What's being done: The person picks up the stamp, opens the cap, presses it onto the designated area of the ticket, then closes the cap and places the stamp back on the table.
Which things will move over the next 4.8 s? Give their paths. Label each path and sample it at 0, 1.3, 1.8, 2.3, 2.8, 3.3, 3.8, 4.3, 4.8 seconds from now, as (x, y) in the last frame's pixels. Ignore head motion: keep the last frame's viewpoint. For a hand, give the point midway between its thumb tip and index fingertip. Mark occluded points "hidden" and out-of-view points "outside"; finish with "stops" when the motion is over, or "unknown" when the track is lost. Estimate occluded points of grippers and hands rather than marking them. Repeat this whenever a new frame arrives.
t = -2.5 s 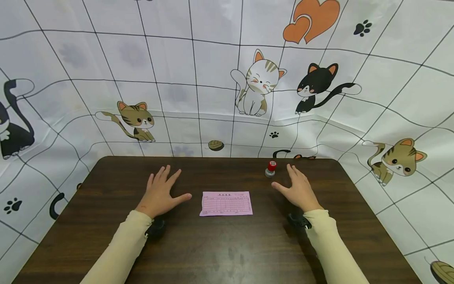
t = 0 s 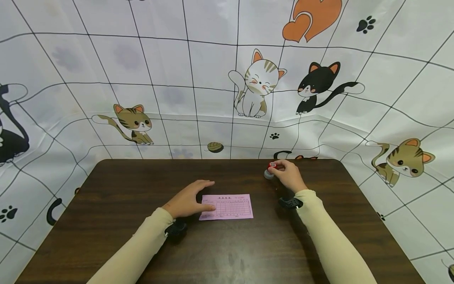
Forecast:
red-handled stamp: (272, 168) (238, 174) (231, 175) (230, 175) (230, 176) (233, 178) stops
round gray stamp cap: (269, 175) (233, 180) (225, 181) (223, 181) (222, 180) (223, 180) (223, 176) stops
left hand: (213, 194) (224, 181) (224, 180) (223, 181) (222, 182) (222, 182) (223, 177) stops
right hand: (268, 167) (237, 171) (231, 173) (231, 174) (230, 176) (232, 177) stops

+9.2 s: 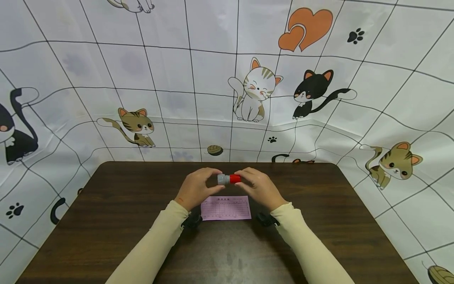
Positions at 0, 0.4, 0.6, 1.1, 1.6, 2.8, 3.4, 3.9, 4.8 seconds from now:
red-handled stamp: (233, 179) (237, 178) (238, 177) (245, 176) (251, 175) (262, 176) stops
round gray stamp cap: (221, 179) (213, 177) (212, 177) (209, 176) (204, 176) (190, 181) stops
left hand: (220, 180) (214, 178) (214, 177) (209, 177) (204, 176) (189, 180) (188, 182) stops
right hand: (233, 180) (238, 178) (239, 179) (245, 177) (252, 177) (262, 178) stops

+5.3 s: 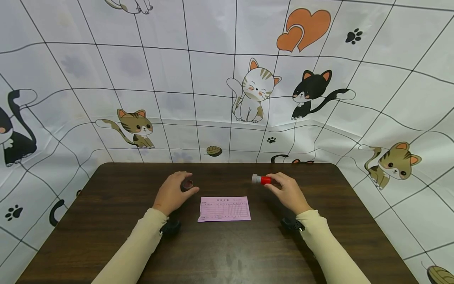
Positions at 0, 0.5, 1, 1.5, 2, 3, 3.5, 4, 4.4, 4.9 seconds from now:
red-handled stamp: (262, 180) (261, 182) (260, 184) (260, 184) (259, 185) (256, 185) (256, 186) (251, 192) (251, 196) (248, 200)
left hand: (193, 181) (202, 195) (209, 207) (212, 209) (214, 207) stops
right hand: (263, 182) (262, 184) (261, 184) (261, 186) (259, 186) (254, 184) (251, 185) (247, 190) (245, 195) (243, 200)

